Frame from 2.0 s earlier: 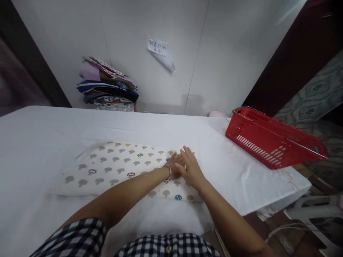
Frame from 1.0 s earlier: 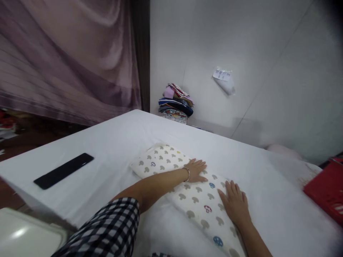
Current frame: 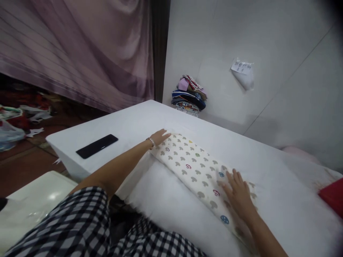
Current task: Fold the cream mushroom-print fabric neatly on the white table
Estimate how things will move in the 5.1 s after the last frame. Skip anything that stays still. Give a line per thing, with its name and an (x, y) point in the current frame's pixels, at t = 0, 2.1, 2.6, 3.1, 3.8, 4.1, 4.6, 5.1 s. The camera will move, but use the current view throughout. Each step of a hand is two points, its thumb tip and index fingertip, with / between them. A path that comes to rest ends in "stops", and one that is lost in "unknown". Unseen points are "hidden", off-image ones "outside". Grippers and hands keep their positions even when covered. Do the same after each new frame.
cream mushroom-print fabric: (200, 175) (193, 167) (194, 166) (253, 191) (253, 191) (251, 190) (254, 192) (255, 192)
right hand: (225, 185)/(227, 173) (253, 196)/(258, 196) (254, 194)/(261, 191) (304, 175)/(316, 170) (206, 163)/(207, 164) (206, 164)/(206, 168) (207, 166)/(208, 169) (210, 164)/(209, 170)

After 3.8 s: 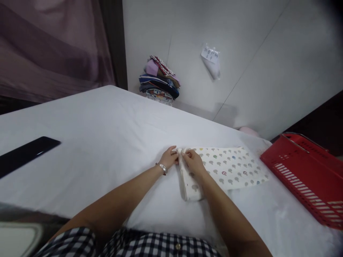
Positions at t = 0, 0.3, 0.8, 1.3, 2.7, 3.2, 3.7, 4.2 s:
left hand: (180, 154)/(177, 147) (179, 155)/(180, 148) (184, 152)/(180, 157) (183, 152)/(182, 157) (188, 151)/(187, 153) (189, 152)/(188, 153) (188, 150)/(188, 152) (191, 147)/(189, 150)
right hand: (183, 154)/(184, 154) (183, 155)/(184, 158) (184, 157)/(186, 159) (187, 154)/(187, 160) (190, 154)/(188, 160) (192, 155)/(188, 149) (200, 154)/(195, 153) (194, 152)/(193, 153)

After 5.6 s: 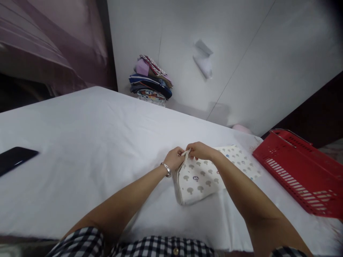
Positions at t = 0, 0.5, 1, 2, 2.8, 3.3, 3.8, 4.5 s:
left hand: (185, 157)/(185, 156) (182, 164)/(181, 166) (187, 158)/(183, 160) (180, 156)/(180, 159) (182, 157)/(180, 159) (180, 156)/(180, 159) (178, 155)/(179, 159) (185, 161)/(182, 159)
right hand: (192, 155)/(188, 155) (195, 152)/(191, 152) (189, 151)/(185, 151) (183, 156)/(188, 146) (185, 156)/(189, 149) (183, 156)/(185, 156) (189, 158)/(191, 161) (185, 154)/(187, 160)

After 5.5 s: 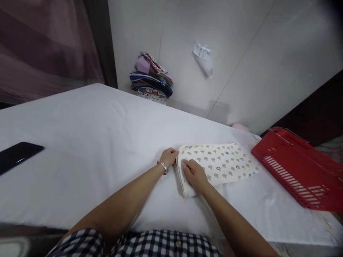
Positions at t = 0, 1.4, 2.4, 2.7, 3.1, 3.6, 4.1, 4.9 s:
left hand: (178, 152)/(177, 155) (180, 155)/(179, 155) (180, 153)/(179, 155) (180, 154)/(180, 154) (182, 155)/(180, 154) (180, 155)/(179, 154) (182, 159)/(179, 153) (181, 160)/(180, 155)
right hand: (186, 167)/(181, 164) (181, 172)/(182, 173) (180, 170)/(180, 173) (181, 162)/(182, 166) (182, 162)/(181, 166) (181, 164)/(182, 166) (184, 164)/(182, 161) (185, 163)/(182, 159)

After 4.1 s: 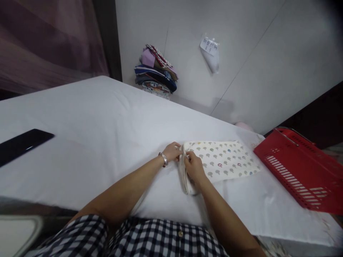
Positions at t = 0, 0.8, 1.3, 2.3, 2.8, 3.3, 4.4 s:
right hand: (187, 158)/(185, 156) (187, 158)/(185, 154) (187, 157)/(186, 155) (208, 168)/(209, 162) (191, 155)/(192, 146) (184, 155)/(183, 147) (191, 146)/(186, 141)

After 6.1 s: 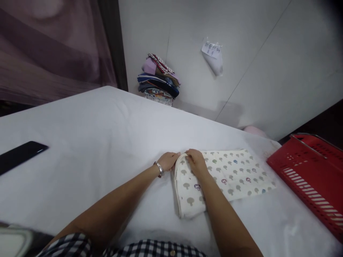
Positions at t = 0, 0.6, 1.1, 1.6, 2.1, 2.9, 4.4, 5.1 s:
left hand: (181, 153)/(176, 164) (185, 155)/(182, 160) (183, 153)/(181, 159) (186, 158)/(182, 160) (181, 156)/(178, 159) (177, 154)/(176, 155) (171, 154)/(171, 151) (177, 154)/(174, 155)
right hand: (189, 157)/(185, 155) (190, 158)/(186, 155) (191, 157)/(186, 153) (191, 156)/(187, 151) (195, 155)/(192, 149) (178, 168)/(177, 155) (172, 175)/(175, 160) (172, 176)/(173, 161)

